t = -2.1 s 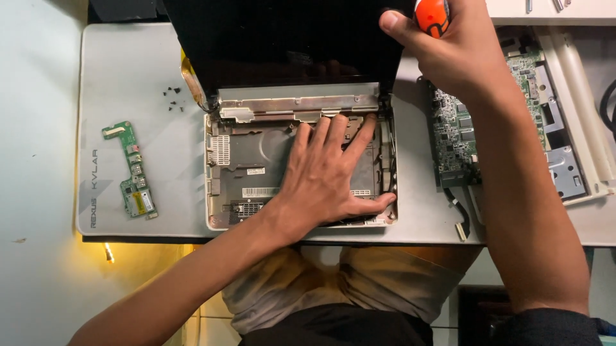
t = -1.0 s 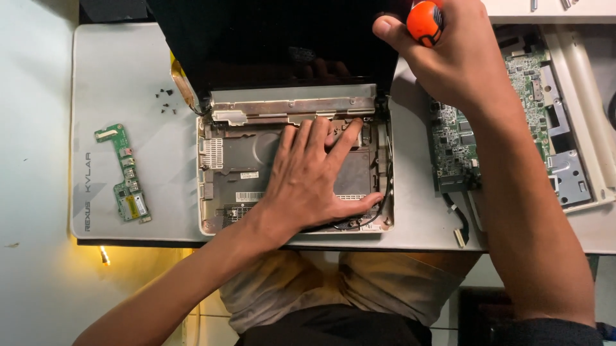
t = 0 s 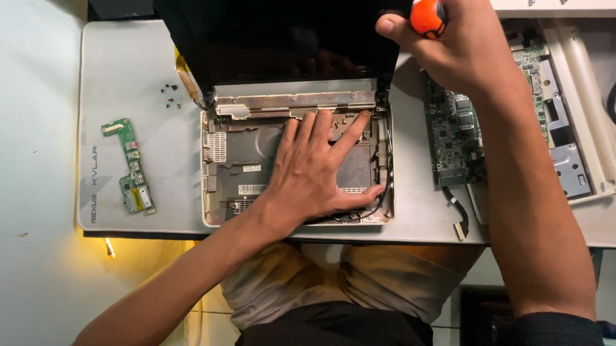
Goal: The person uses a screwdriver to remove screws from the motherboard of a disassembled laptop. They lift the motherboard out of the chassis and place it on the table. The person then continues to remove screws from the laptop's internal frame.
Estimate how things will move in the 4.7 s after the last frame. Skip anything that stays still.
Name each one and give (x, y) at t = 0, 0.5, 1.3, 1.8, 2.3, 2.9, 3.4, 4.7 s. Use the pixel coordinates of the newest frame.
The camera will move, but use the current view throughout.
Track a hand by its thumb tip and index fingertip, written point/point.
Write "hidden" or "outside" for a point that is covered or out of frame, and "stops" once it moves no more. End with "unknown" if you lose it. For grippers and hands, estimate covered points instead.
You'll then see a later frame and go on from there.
orange and black screwdriver: (428, 17) (425, 17) (435, 24) (415, 43) (392, 65) (393, 65) (395, 68) (395, 72)
left hand: (378, 192)/(362, 111) (377, 192)/(357, 114) (374, 192)/(362, 113) (377, 193)/(360, 110) (369, 165)/(352, 94) stops

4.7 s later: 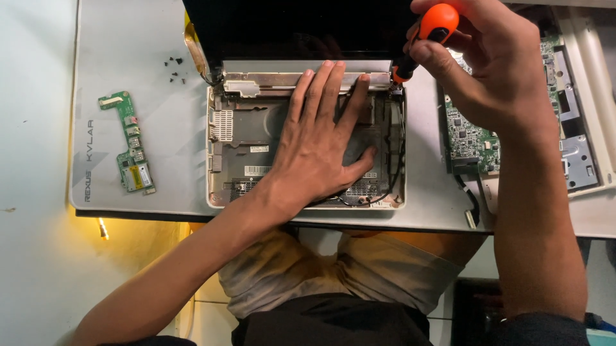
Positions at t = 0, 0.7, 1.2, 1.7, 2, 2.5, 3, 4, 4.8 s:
orange and black screwdriver: (420, 46) (412, 64) (402, 76) (417, 67) (414, 62) (418, 63) (410, 85) hidden hidden
left hand: (376, 148)/(367, 74) (376, 147)/(364, 81) stops
right hand: (415, 48)/(418, 7) (407, 57)/(459, 48) (387, 90)/(420, 65) (402, 87)/(420, 58) (402, 91)/(420, 54) (395, 94)/(424, 65) (443, 83)/(424, 73) (419, 64)/(417, 78) (423, 60)/(413, 79)

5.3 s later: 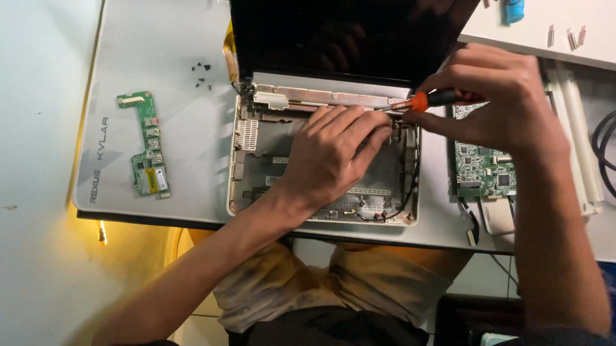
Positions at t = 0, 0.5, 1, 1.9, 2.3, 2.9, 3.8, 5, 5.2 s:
orange and black screwdriver: (435, 99) (427, 116) (426, 120) (475, 114) (438, 138) (607, 52) (566, 56) (427, 124) (424, 126)
small metal screwdriver bit: (382, 110) (381, 126) (379, 127) hidden hidden (571, 31) hidden (579, 36) (579, 36)
small metal screwdriver bit: (581, 37) (581, 37) (581, 37) hidden hidden hidden (547, 32) (386, 114) (387, 119)
left hand: (391, 130)/(386, 120) (398, 135)/(383, 126) (396, 134)/(391, 122) (398, 147)/(393, 143) (395, 141)/(395, 134) (392, 158)/(385, 160) (390, 160)/(383, 160) (379, 119)/(383, 115) (382, 122)/(384, 119)
right hand: (405, 109)/(421, 97) (402, 131)/(413, 116) (402, 134)/(411, 122) (440, 112)/(436, 101) (396, 147)/(398, 133) (574, 40)/(573, 43) (551, 37)/(552, 36) (411, 129)/(404, 117) (408, 133)/(398, 120)

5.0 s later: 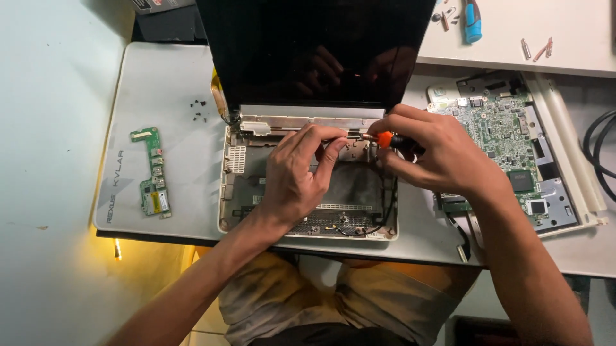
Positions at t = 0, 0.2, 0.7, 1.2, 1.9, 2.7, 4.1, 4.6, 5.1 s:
orange and black screwdriver: (397, 142) (394, 145) (396, 145) (400, 154) (433, 129) (435, 130) (390, 126) (383, 131) (392, 126)
small metal screwdriver bit: (354, 136) (355, 140) (354, 140) (362, 154) (375, 139) (374, 139) (347, 148) hidden hidden
left hand: (344, 141)/(348, 137) (348, 144)/(351, 141) (347, 143)/(349, 141) (357, 155)/(361, 147) (354, 166)/(355, 153) (349, 154)/(337, 100) (352, 162)/(336, 114) (353, 169)/(336, 116) (353, 171)/(336, 116)
right hand: (382, 148)/(375, 137) (379, 151)/(369, 140) (382, 152)/(369, 139) (386, 165)/(372, 142) (418, 133)/(407, 130) (419, 131)/(410, 131) (380, 136)/(381, 114) (398, 136)/(403, 131) (386, 137)/(394, 128)

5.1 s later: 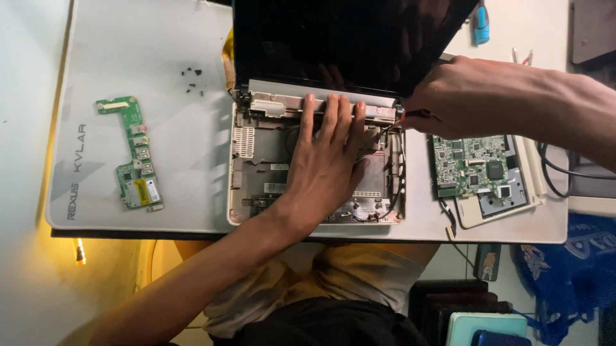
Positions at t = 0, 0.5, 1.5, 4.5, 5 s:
orange and black screwdriver: (412, 116) (405, 121) (411, 117) hidden (483, 71)
left hand: (370, 158)/(361, 103) (374, 159)/(361, 103) (376, 158)/(363, 104) (387, 177)/(384, 126) (386, 178)/(388, 124)
right hand: (406, 127)/(412, 118) (440, 114)/(407, 116) (428, 123)/(408, 118) unknown

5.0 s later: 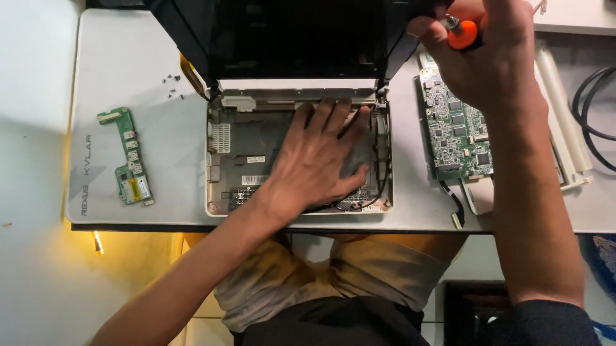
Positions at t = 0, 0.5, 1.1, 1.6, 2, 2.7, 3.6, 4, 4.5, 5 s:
orange and black screwdriver: (462, 34) (457, 24) outside outside (404, 44) (346, 110) outside outside outside (588, 6)
Acer laptop with black screen lid: (298, 38) (298, 38) (315, 23) (303, 7) (300, 2) stops
small metal screwdriver bit: hidden hidden hidden hidden (372, 29) hidden hidden hidden outside outside
left hand: (369, 165)/(363, 108) (369, 167)/(365, 108) (376, 168)/(370, 111) (368, 165)/(370, 107) (357, 160)/(367, 115) (331, 112)/(330, 111) (376, 191)/(385, 154) (392, 220)/(399, 174) (412, 170)/(405, 150) (394, 92)/(389, 90)
right hand: (421, 19)/outside outside/(437, 14) outside outside (385, 38)/outside (347, 110)/(351, 104) outside outside (579, 2)/(560, 0) (561, 13)/(558, 23)

